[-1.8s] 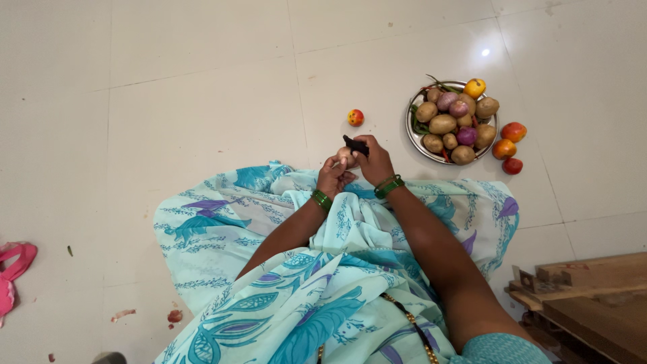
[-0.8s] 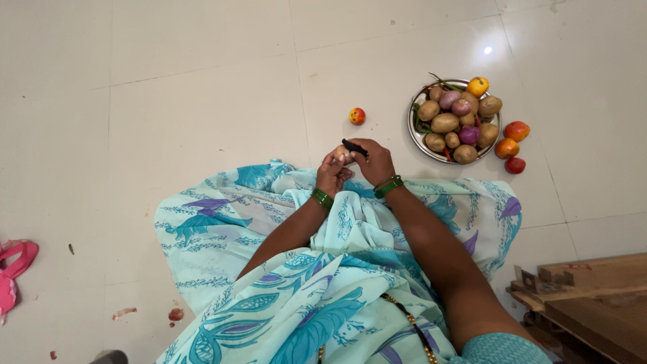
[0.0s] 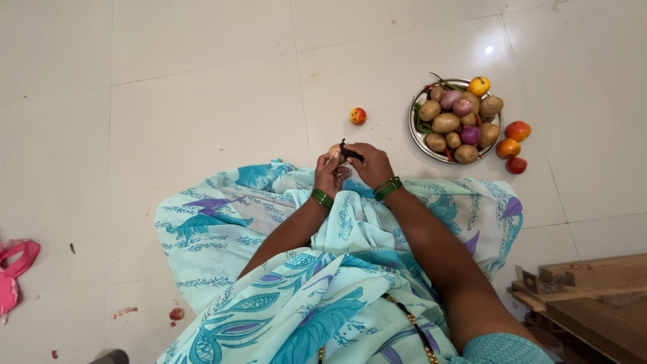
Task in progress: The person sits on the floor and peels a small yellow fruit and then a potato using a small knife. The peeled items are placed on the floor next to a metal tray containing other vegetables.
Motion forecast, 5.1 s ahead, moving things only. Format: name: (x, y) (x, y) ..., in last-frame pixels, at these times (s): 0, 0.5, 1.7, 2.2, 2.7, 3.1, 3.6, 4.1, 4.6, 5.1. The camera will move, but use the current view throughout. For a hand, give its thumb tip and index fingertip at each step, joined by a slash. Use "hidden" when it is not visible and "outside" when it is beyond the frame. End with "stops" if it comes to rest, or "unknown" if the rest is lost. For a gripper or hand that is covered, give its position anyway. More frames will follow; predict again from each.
small potato: (337, 153) (345, 157) (340, 156) (350, 158) (341, 154) stops
left hand: (336, 153)/(334, 155) (345, 157)/(346, 151) (334, 154)/(339, 149) (348, 160)/(346, 156) (336, 155)/(340, 153) (341, 154)/(345, 152) stops

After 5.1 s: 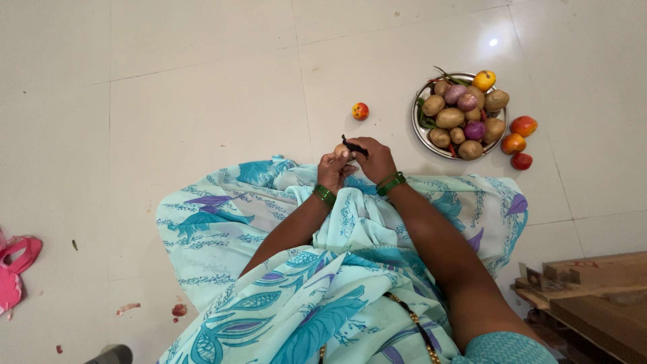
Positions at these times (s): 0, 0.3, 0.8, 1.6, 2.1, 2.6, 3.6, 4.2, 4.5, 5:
left hand: (345, 152)/(342, 153) (341, 150)/(338, 154) (344, 153)/(349, 147) (344, 154)/(337, 146) (341, 153)/(338, 146) (346, 155)/(336, 142) (344, 155)/(337, 144) (343, 156)/(341, 147) (346, 157)/(342, 147) (343, 156)/(339, 152)

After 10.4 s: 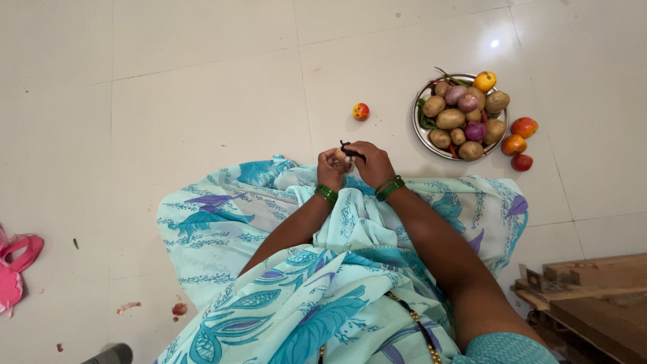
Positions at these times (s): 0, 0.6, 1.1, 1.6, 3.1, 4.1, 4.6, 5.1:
small potato: (343, 157) (347, 154) (347, 154) (352, 153) (350, 162) (356, 161) (364, 152) (380, 149)
small black peeler knife: (353, 153) (358, 148) (356, 149) (360, 149) (352, 159) (361, 152) (378, 143) (394, 142)
left hand: (348, 158)/(336, 150) (347, 158)/(339, 147) (349, 161)/(341, 147) (357, 157)/(347, 146) (358, 160)/(348, 150) (364, 158)/(351, 147) (368, 156)/(360, 144) (381, 156)/(376, 139)
right hand: (358, 158)/(348, 146) (360, 153)/(353, 141) (359, 156)/(352, 143) (365, 154)/(356, 143) (360, 162)/(349, 156) (370, 158)/(359, 151) (383, 151)/(384, 131) (393, 145)/(393, 137)

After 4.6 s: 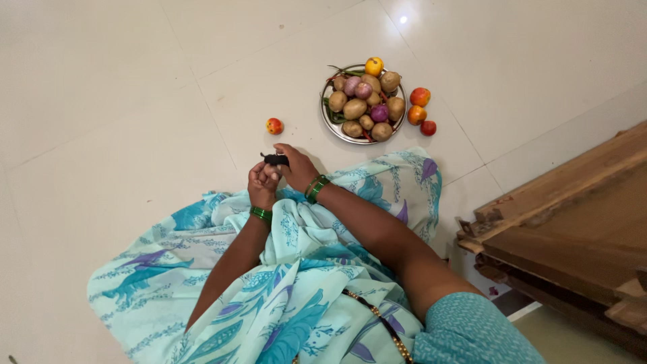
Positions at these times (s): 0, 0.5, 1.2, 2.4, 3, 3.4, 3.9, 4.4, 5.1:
small potato: (271, 170) (284, 163) (272, 166) (270, 171) (274, 172) (273, 173) (275, 169) (280, 169) (285, 171)
small black peeler knife: (275, 160) (295, 153) (275, 154) (271, 161) (273, 162) (272, 163) (278, 160) (283, 158) (287, 160)
left hand: (275, 173)/(265, 163) (286, 170)/(278, 155) (279, 167)/(270, 156) (274, 170)/(268, 164) (280, 174)/(271, 164) (280, 172)/(272, 165) (280, 174)/(271, 164) (278, 183)/(260, 163) (143, 286)/(126, 283)
right hand: (282, 166)/(277, 147) (295, 156)/(294, 149) (282, 162)/(272, 149) (274, 167)/(267, 157) (278, 168)/(270, 157) (277, 168)/(269, 158) (272, 171)/(276, 155) (275, 174)/(282, 155) (279, 177)/(287, 157)

